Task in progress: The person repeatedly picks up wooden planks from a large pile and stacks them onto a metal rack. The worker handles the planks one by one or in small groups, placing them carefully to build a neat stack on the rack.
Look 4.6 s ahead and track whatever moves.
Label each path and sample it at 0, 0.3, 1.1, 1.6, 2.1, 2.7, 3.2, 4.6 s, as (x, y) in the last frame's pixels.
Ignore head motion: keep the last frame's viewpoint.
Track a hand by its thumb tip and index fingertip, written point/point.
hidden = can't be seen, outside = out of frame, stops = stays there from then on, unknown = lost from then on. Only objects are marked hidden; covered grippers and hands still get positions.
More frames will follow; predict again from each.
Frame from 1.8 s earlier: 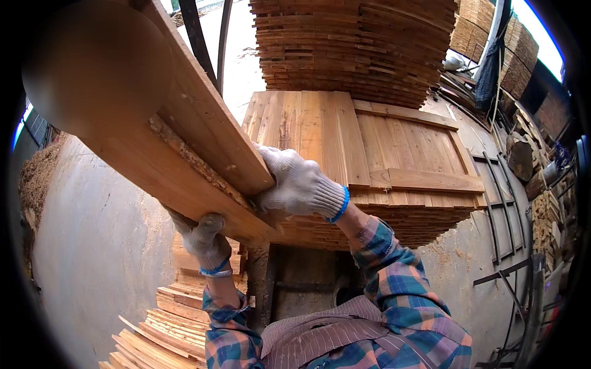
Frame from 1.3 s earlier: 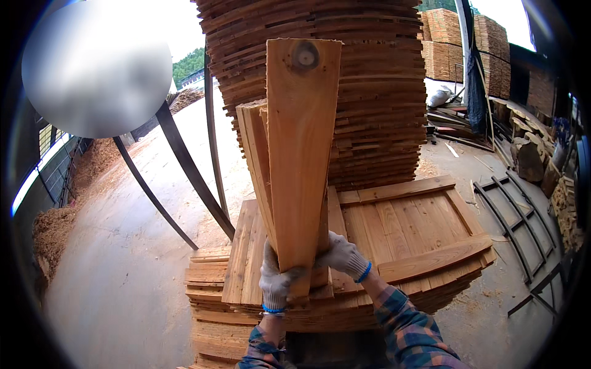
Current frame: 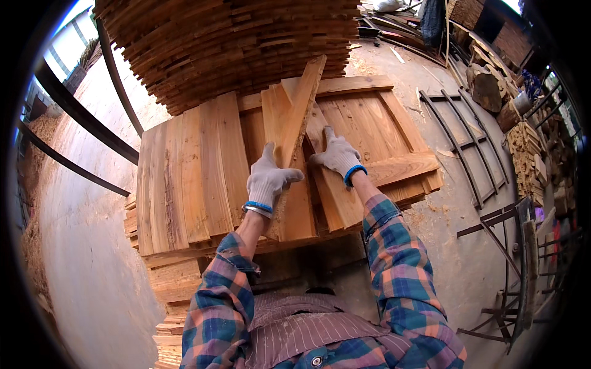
long plank with dark end knot: (294, 134) (197, 160) (187, 170) (189, 167) (182, 159) (185, 153) (179, 173) (179, 230)
wide yellowish plank: (289, 171) (289, 171) (268, 163) (280, 163) (272, 163) (267, 162) (242, 164) (242, 164)
pale plank with brown knots: (319, 166) (326, 154) (297, 148) (301, 132) stops
narrow tan plank: (332, 161) (360, 144) (318, 148) (342, 139) (324, 131) stops
left hand: (295, 178)/(268, 149) (209, 205)/(187, 183) (202, 204)/(181, 190) (204, 203)/(183, 189) (196, 211)/(172, 192) (194, 215)/(174, 190) (191, 205)/(172, 189) (211, 312)/(214, 306)
right hand: (315, 159)/(331, 130) (353, 152)/(364, 133) (271, 161)/(285, 137) (339, 145)/(344, 130) (242, 103)/(250, 92) (239, 98)/(243, 93) (232, 128)/(236, 120) (233, 224)/(210, 202)

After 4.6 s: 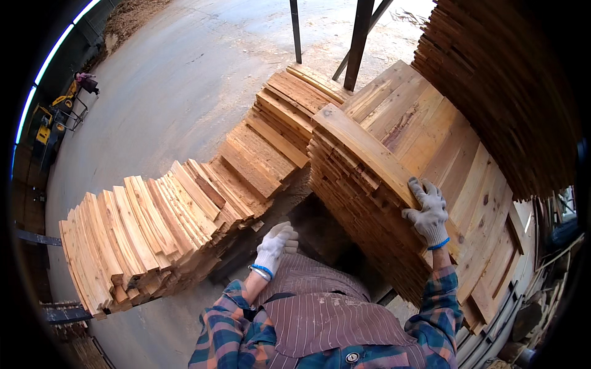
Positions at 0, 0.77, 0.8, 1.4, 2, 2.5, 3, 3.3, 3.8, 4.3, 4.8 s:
thick knotty plank: hidden hidden hidden (89, 261) (125, 247) (172, 200) (402, 26) (456, 62) (453, 104) (443, 112) (446, 114)
broad pale plank: hidden hidden hidden hidden hidden (156, 201) (384, 28) (441, 61) (406, 139) (379, 150) (460, 167)
left hand: (289, 229)/(291, 226) (191, 267)/(188, 271) (186, 265)/(183, 269) (97, 303)/(103, 302) (172, 270)/(169, 276) (146, 217)/(154, 212) (346, 49)/(356, 53) (437, 110)/(434, 103) (396, 102)/(394, 104) (370, 148)/(375, 136) (459, 162)/(447, 154)
right hand: (409, 214)/(416, 183) (335, 204)/(336, 173) (309, 206)/(307, 177) (189, 232)/(184, 220) (127, 253)/(135, 236) (166, 221)/(178, 189) (404, 145)/(423, 82) (457, 150)/(461, 116) (448, 136)/(456, 107) (447, 137)/(444, 112) (463, 182)/(464, 167)

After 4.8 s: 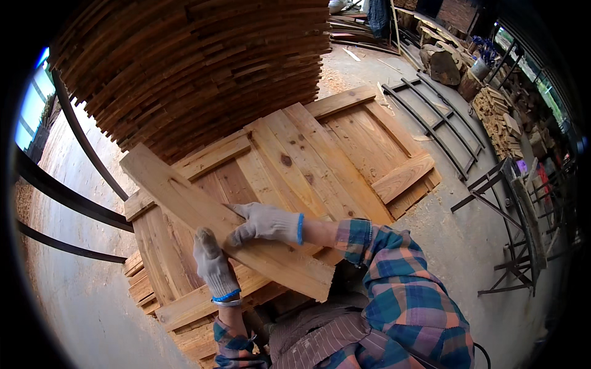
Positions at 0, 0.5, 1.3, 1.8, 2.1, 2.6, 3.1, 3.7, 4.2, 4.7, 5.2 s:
broad pale plank: (222, 224) (374, 154) (371, 139) hidden hidden hidden hidden hidden hidden hidden hidden
left hand: (212, 235)/(208, 227) (282, 244)/(254, 228) (290, 232)/(263, 219) outside outside unknown
right hand: (232, 244)/(227, 206) (372, 155)/(375, 148) (381, 138)/(378, 124) (230, 333)/(208, 311) outside outside unknown

